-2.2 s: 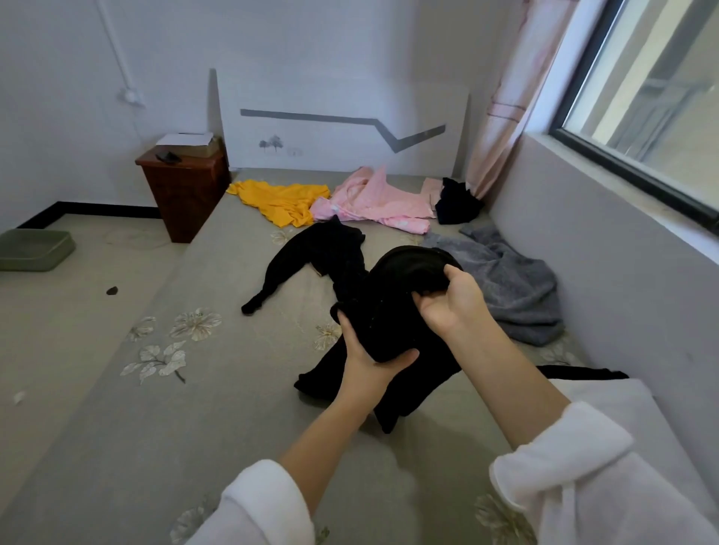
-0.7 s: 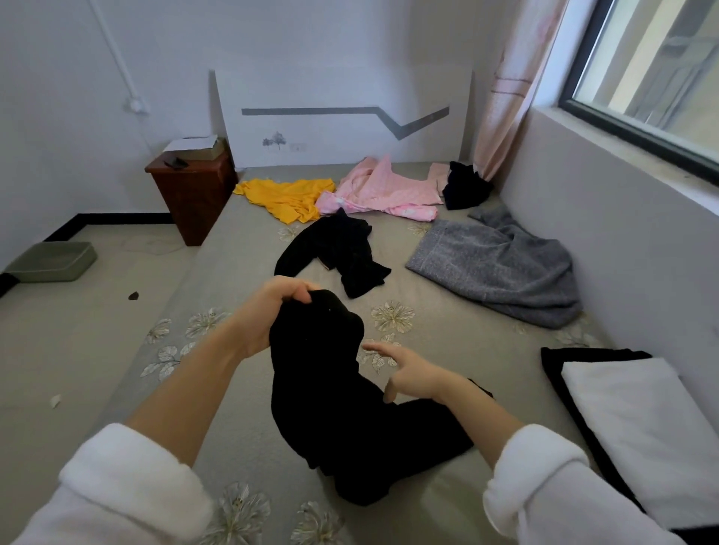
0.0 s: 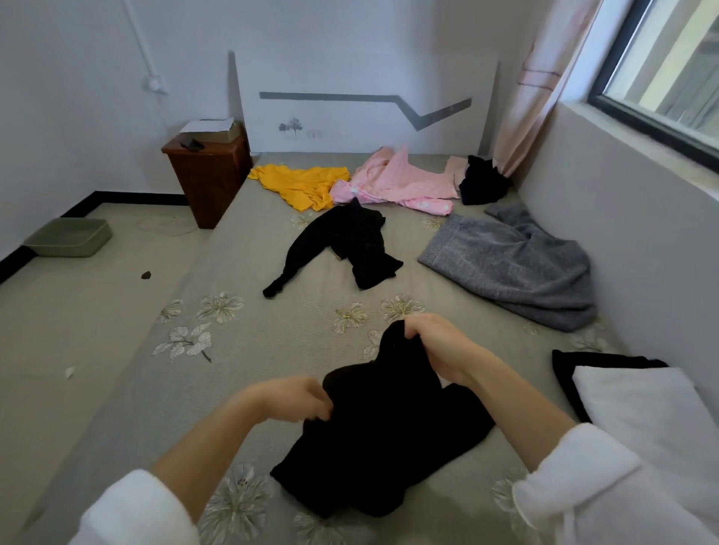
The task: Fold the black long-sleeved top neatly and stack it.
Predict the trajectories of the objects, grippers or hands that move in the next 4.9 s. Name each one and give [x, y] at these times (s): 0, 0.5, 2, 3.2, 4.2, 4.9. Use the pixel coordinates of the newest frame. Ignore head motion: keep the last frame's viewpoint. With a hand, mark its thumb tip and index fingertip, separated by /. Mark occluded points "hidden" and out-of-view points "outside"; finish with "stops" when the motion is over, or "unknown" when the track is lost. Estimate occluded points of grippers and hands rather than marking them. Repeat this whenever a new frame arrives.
black long-sleeved top: [384, 427] [429, 404] [366, 248] [347, 402] [353, 415] [358, 414]
left hand: [329, 413]/[337, 407] [408, 370]/[427, 345] [228, 238]/[243, 219] [294, 519]/[279, 522] [438, 473]/[410, 447] [463, 504]/[447, 463]
right hand: [407, 342]/[410, 334] [440, 325]/[430, 318] [522, 248]/[517, 227] [408, 511]/[415, 524] [485, 418]/[508, 422] [536, 448]/[530, 450]

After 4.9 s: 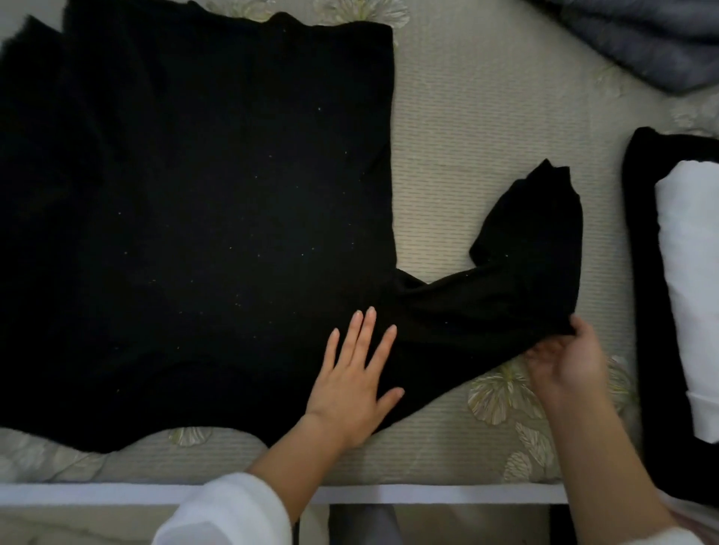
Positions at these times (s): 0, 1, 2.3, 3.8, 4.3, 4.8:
black long-sleeved top: [236, 230] [240, 236] [207, 228] [221, 226] [198, 229] [235, 230]
left hand: [405, 378]/[392, 318] [216, 274]/[222, 253] [93, 131]/[73, 79] [112, 320]/[142, 282] [53, 373]/[74, 276] [72, 341]/[105, 314]
right hand: [558, 308]/[541, 306] [315, 287]/[308, 251] [190, 240]/[211, 195] [209, 230]/[212, 225] [169, 156]/[163, 180] [277, 186]/[323, 180]

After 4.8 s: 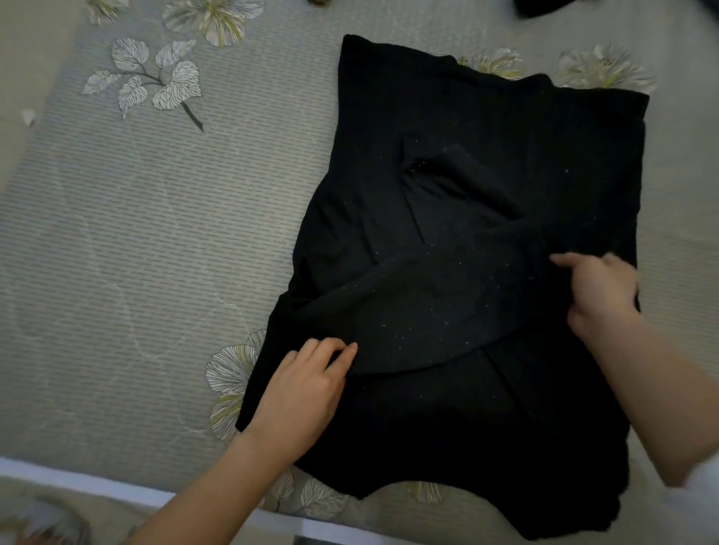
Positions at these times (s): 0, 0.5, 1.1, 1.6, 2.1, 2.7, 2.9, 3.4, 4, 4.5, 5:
black long-sleeved top: [466, 281] [464, 286] [454, 282] [454, 282] [454, 282] [462, 330] [466, 406] [466, 314] [464, 284] stops
left hand: [342, 380]/[353, 352] [342, 322]/[345, 293] [323, 370]/[324, 315] [333, 392]/[327, 326] [269, 498]/[344, 418] [342, 466]/[345, 456] [339, 506]/[341, 519] [378, 219]/[388, 236] [413, 204]/[407, 164] [425, 257]/[407, 218] [490, 297]/[463, 261]
right hand: [546, 251]/[573, 245] [493, 306]/[526, 256] [419, 371]/[442, 313] [511, 399]/[533, 352] outside/[537, 474] [600, 504]/[572, 472] outside [676, 282]/[662, 285] [565, 231]/[602, 199] [534, 289]/[544, 245] [668, 340]/[670, 315]

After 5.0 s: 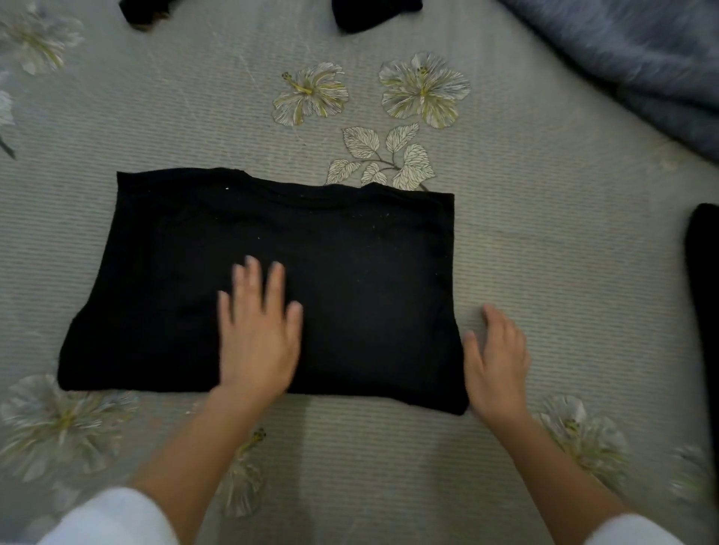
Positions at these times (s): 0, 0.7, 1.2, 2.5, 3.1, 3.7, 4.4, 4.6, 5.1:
black long-sleeved top: [275, 290] [280, 287] [191, 291] [171, 288] [191, 362] [161, 364] [163, 372] [163, 372] [169, 381]
left hand: [291, 302]/[271, 268] [423, 404]/[399, 333] [260, 338]/[261, 316] [113, 368]/[162, 400] [100, 388]/[91, 373] [115, 358]/[92, 315] [118, 333]/[91, 297] [76, 346]/[37, 318] [41, 428]/[55, 422]
right hand: [471, 328]/[483, 304] [425, 281]/[432, 275] [302, 194]/[301, 207] [201, 288]/[223, 239] [261, 426]/[270, 461] [254, 233]/[263, 245] [215, 307]/[218, 264] [248, 289]/[272, 248] [268, 359]/[273, 355]

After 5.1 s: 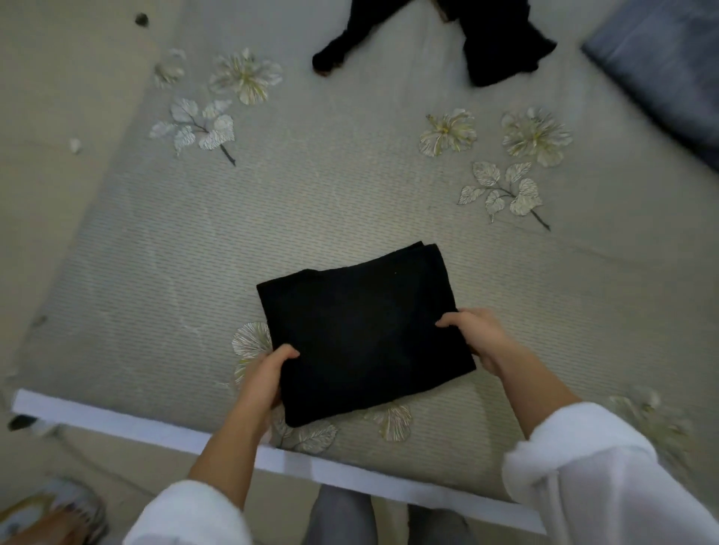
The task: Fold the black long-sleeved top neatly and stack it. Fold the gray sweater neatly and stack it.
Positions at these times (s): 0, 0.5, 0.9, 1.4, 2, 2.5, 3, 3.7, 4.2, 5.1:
black long-sleeved top: [365, 334] [589, 420] outside outside outside outside stops
gray hooded sweater: [665, 70] [665, 70] [665, 70] [665, 70] [665, 70] [665, 70] [665, 70] [700, 113] [589, 223] [509, 319]
left hand: [298, 352]/[299, 351] [515, 381]/[511, 369] outside outside outside outside [637, 225]/[616, 199] [615, 216]/[602, 182] [525, 289]/[549, 264] outside/[718, 334]
right hand: [439, 325]/[435, 324] outside/[703, 462] outside outside outside outside outside [677, 185]/[681, 181] [607, 343]/[588, 327] [685, 483]/[686, 479]

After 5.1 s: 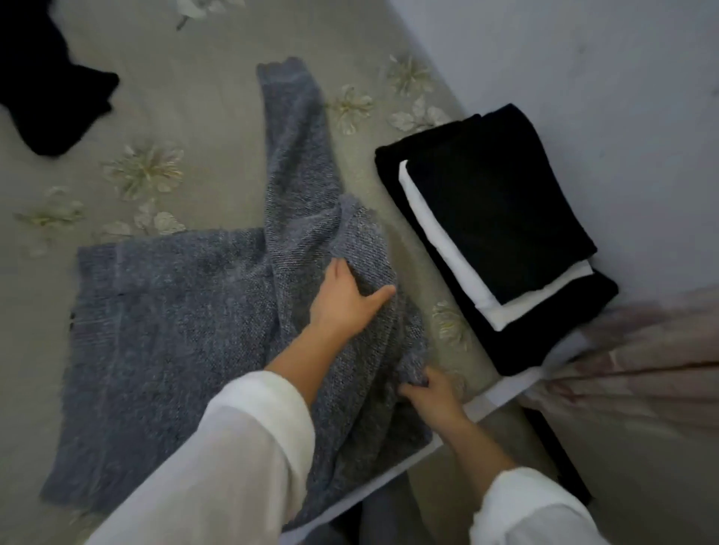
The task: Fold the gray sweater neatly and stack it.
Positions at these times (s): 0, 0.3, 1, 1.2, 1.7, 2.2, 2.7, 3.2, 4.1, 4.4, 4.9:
gray hooded sweater: [242, 337] [248, 334] [119, 293] [113, 325] [218, 389] [179, 224] hidden [135, 286] [204, 324] [207, 324] [203, 318]
left hand: [390, 284]/[343, 256] [329, 268]/[333, 295] unknown
right hand: [396, 388]/[398, 382] [424, 385]/[423, 385] outside [396, 76]/[375, 35] [397, 267]/[388, 278] outside unknown

